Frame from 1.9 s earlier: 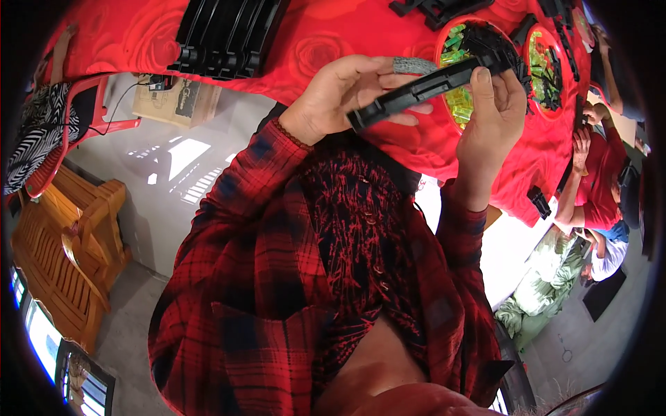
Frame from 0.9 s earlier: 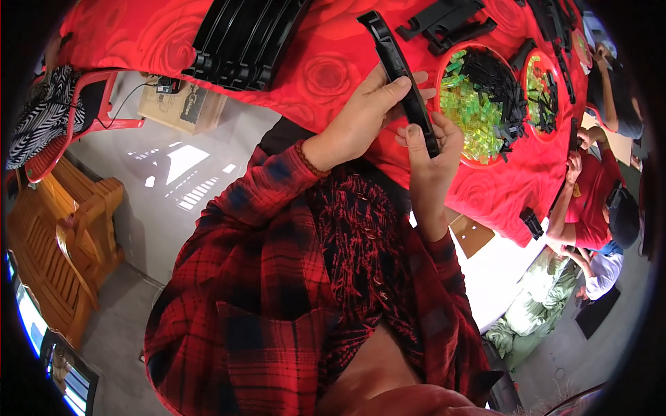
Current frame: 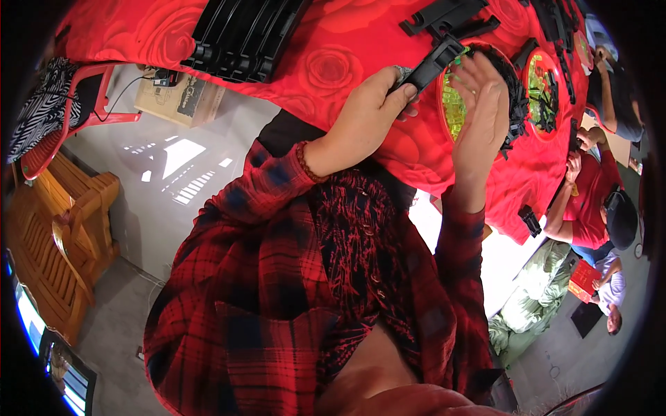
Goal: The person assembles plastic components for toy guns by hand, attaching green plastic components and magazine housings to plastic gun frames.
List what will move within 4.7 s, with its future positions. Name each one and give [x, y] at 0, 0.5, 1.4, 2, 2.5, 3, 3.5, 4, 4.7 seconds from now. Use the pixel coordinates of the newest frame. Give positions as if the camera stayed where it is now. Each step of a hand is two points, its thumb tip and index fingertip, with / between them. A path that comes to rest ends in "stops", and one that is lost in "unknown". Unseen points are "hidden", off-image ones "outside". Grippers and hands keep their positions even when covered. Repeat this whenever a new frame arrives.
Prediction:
long black plastic magazine housing: [425, 74] [427, 86] [438, 101] [437, 107] [430, 124] [411, 120] [401, 115] [395, 111] [344, 145]
left hand: [410, 89]/[414, 93] [413, 99]/[414, 100] [419, 112]/[420, 111] [421, 116]/[419, 119] [411, 139]/[413, 135] [394, 131]/[388, 127] [389, 128]/[380, 118] [383, 125]/[373, 116] [333, 161]/[321, 155]
right hand: [491, 80]/[471, 59] [479, 54]/[455, 32] [503, 82]/[481, 55] [497, 90]/[481, 64] [496, 106]/[475, 79] [433, 125]/[436, 115] [409, 125]/[413, 117] [397, 120]/[403, 118] [349, 157]/[351, 154]

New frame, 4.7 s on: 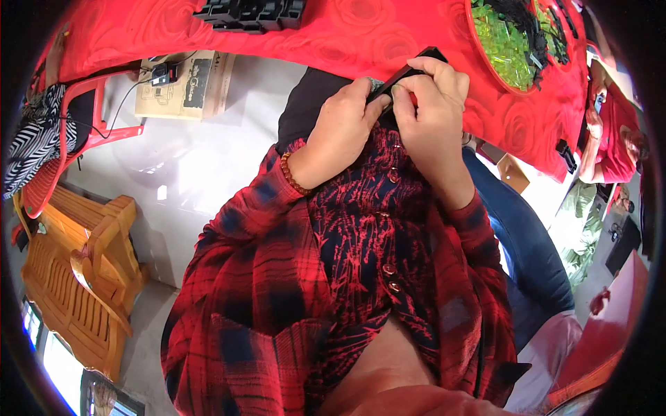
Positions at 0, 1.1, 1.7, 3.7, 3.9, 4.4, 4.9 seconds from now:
long black plastic magazine housing: [395, 81] [391, 97] [400, 103] [411, 34] [425, 36] [422, 35] [417, 39]
left hand: [385, 102]/[369, 99] [379, 113]/[372, 118] [390, 115]/[390, 123] [399, 53]/[390, 42] [412, 51]/[403, 34] [405, 52]/[399, 38] [410, 64]/[398, 35]
right hand: [406, 91]/[408, 86] [418, 81]/[422, 54] [424, 91]/[435, 63] [501, 42]/[504, 36] [494, 35]/[504, 36] [493, 34]/[503, 35] [504, 32]/[512, 28]

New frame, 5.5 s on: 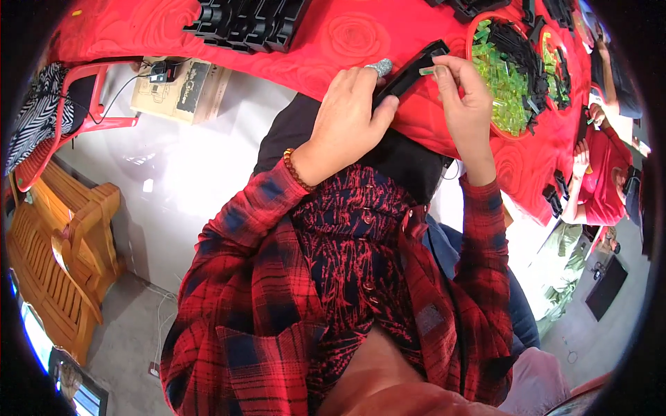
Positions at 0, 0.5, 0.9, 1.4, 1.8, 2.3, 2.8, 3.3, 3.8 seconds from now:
long black plastic magazine housing: [406, 78] [408, 73] [407, 74] [406, 74] [403, 83] [400, 85] [423, 91] [418, 85] [414, 85]
small translucent green plastic piece: [428, 71] [417, 73] [415, 73] [414, 72] [424, 72] [421, 75] [453, 85] [448, 77] [413, 70]
left hand: [397, 105]/[387, 69] [400, 83]/[385, 68] [400, 83]/[382, 66] [398, 84]/[384, 67] [382, 113]/[377, 83] [380, 107]/[376, 80] [400, 58]/[425, 50] [404, 85]/[388, 56] [390, 67]/[393, 52]
right hand: [439, 69]/[437, 62] [424, 71]/[426, 64] [424, 72]/[426, 64] [422, 73]/[421, 64] [434, 72]/[434, 67] [434, 77]/[433, 71] [467, 86]/[462, 82] [462, 78]/[458, 74] [421, 72]/[420, 62]

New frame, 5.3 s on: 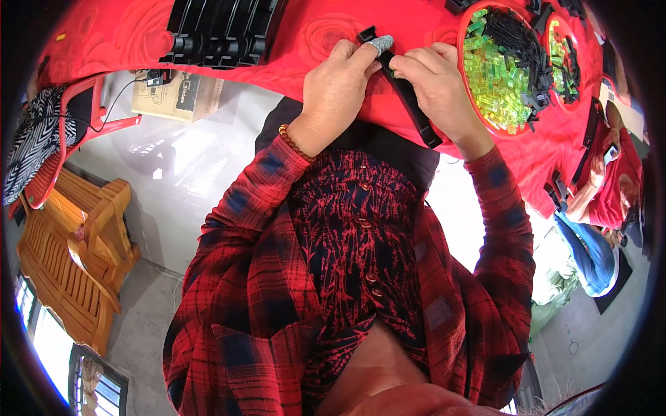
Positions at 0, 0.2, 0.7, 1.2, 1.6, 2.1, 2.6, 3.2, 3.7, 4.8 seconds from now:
long black plastic magazine housing: [402, 87] [401, 88] [404, 86] [405, 83] [412, 78] [399, 79] [397, 80] [395, 80] [396, 80] [411, 91]
small translucent green plastic piece: [398, 74] [396, 74] [400, 68] [425, 62] [417, 61] [414, 67] [410, 66] [408, 68] [408, 67] hidden
left hand: [375, 66]/[377, 50] [374, 66]/[377, 51] [378, 64]/[376, 51] [416, 122]/[382, 64] [397, 109]/[392, 67] [386, 104]/[382, 77] [386, 102]/[374, 81] [386, 103]/[373, 82] [384, 102]/[373, 81] [387, 115]/[384, 95]
right hand: [409, 73]/[393, 65] [402, 76]/[391, 65] [408, 67]/[404, 59] [435, 64]/[435, 57] [428, 61]/[428, 55] [422, 63]/[423, 60] [418, 61]/[422, 60] [414, 63]/[419, 61] [415, 63]/[417, 61] [508, 85]/[512, 79]

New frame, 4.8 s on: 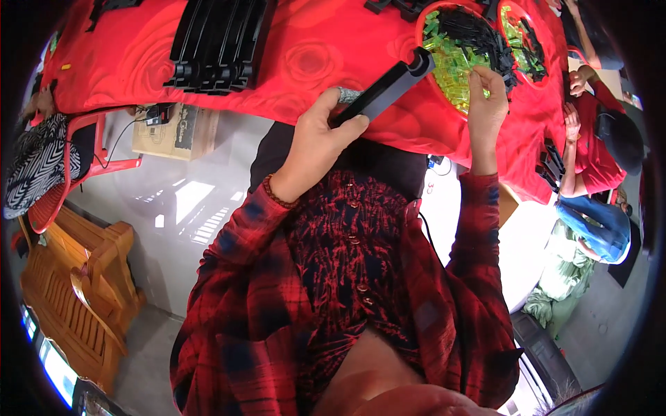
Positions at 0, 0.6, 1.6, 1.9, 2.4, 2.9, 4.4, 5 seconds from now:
long black plastic magazine housing: [381, 94] [376, 110] [383, 129] [380, 128] [376, 127] [374, 129] [382, 115] [380, 130]
left hand: [363, 119]/[358, 103] [367, 145]/[347, 104] [370, 144]/[377, 147] [368, 147]/[372, 147] [366, 146]/[368, 147] [364, 146]/[361, 149] [368, 130]/[376, 132] [367, 134]/[372, 135]
right hand: [471, 74]/[474, 68] [376, 130]/[396, 92] [381, 146]/[407, 112] [375, 151]/[399, 111] [368, 153]/[392, 111] [367, 154]/[389, 117] [372, 150]/[386, 120] [374, 149]/[391, 127]

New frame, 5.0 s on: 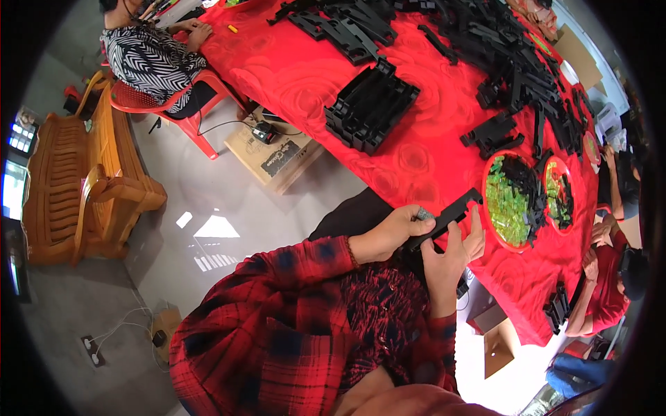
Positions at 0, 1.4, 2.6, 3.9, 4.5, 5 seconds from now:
long black plastic magazine housing: [442, 222] [442, 219] [443, 221] [428, 202] [392, 107] [381, 121]
left hand: [433, 221]/[434, 226] [431, 208]/[446, 222] [435, 219]/[442, 223] [417, 199]/[423, 198] [343, 140]/[338, 124] [339, 115]/[332, 96]
right hand: [432, 235]/[451, 220] [470, 242]/[472, 228] [434, 241]/[455, 215] [421, 216]/[438, 193] [398, 109]/[409, 96] [389, 110]/[392, 104]

